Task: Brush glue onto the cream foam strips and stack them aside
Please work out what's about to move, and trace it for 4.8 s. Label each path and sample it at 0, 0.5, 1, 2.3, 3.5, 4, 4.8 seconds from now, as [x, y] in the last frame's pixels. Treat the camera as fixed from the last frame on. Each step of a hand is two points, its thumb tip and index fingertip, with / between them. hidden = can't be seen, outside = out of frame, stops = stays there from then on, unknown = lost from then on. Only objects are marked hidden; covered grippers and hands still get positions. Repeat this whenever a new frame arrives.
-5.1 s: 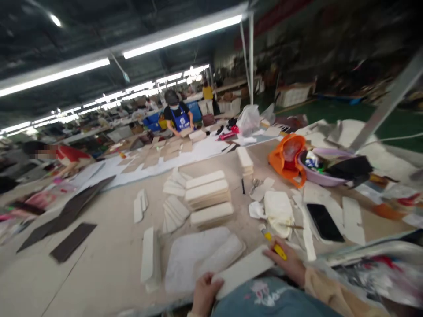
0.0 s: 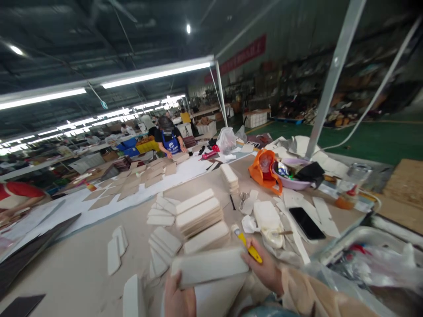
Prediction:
yellow-handled glue brush: [248, 246] [248, 240] [248, 235] [256, 226] [267, 219] [271, 217] [267, 220]
cream foam strip with backing: [210, 266] [210, 262] [210, 258] [223, 249] [237, 244] [236, 246] [237, 251]

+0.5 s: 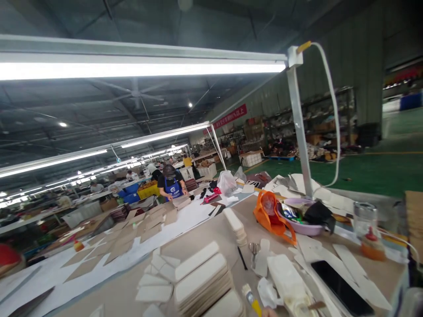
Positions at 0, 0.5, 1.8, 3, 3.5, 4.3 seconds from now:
yellow-handled glue brush: outside [266, 311] [273, 295] [284, 283] [288, 279] [285, 285]

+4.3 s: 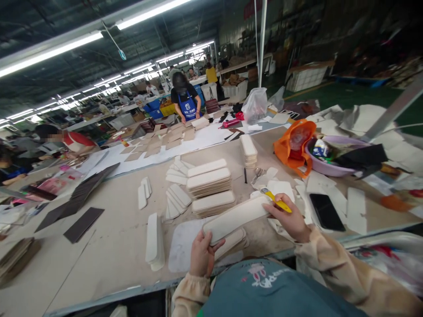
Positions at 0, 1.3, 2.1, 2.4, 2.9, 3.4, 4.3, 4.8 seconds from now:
yellow-handled glue brush: [278, 201] [250, 194] [236, 191] [242, 194] [258, 212] [309, 216] [292, 218] [295, 218]
cream foam strip with backing: [237, 219] [220, 209] [212, 200] stops
left hand: [212, 231]/[211, 225] [199, 210]/[201, 207] [194, 203]/[193, 206] [192, 207]/[190, 206] [203, 259]/[198, 242] [205, 265]/[204, 245] [202, 256]/[195, 256] [201, 256]/[195, 258]
right hand: [267, 207]/[276, 203] [247, 201]/[250, 196] [228, 193]/[235, 192] [234, 195]/[240, 195] [255, 214]/[256, 215] [304, 213]/[300, 212] [289, 219]/[285, 218] [292, 220]/[286, 217]

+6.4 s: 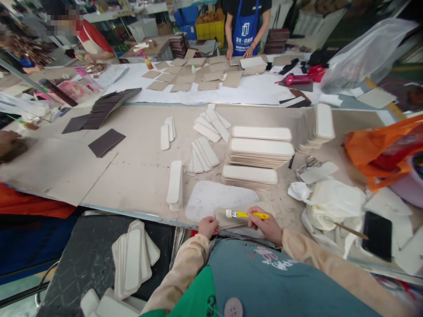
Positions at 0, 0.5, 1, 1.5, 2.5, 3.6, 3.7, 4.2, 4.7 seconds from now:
yellow-handled glue brush: [249, 215] [235, 217] [261, 214] [284, 213] [255, 218] [289, 213] [285, 212] [260, 215] [239, 216]
beige rounded backing strip: [238, 217] [246, 213] [238, 217] [242, 216] stops
right hand: [249, 215]/[248, 218] [236, 217]/[236, 219] [261, 213]/[259, 215] [282, 211]/[280, 213] [255, 218]/[254, 221] [288, 211]/[285, 213] [285, 211]/[282, 213] [262, 213]/[260, 215] [240, 216]/[240, 218]

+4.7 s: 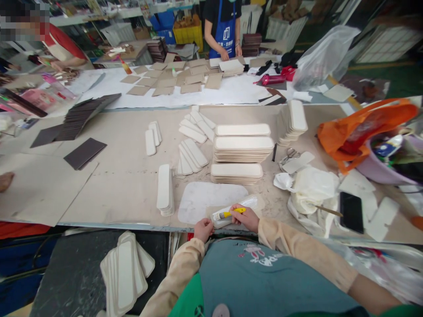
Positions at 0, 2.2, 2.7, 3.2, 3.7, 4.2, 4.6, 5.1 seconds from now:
yellow-handled glue brush: [231, 212] hidden hidden [316, 198] [290, 207] [288, 210] [271, 204] [268, 204]
cream foam strip: [163, 186] [162, 183] [161, 184] [160, 169] [256, 213] [252, 223] [237, 212] [235, 212]
cream foam strip: hidden hidden hidden [175, 174] [191, 192] stops
left hand: [213, 223]/[213, 226] [167, 198]/[162, 196] [162, 201]/[163, 199] [150, 197]/[153, 193] [237, 220]/[237, 226] [231, 233]/[226, 225] [213, 217]/[209, 216] [213, 216]/[210, 213]

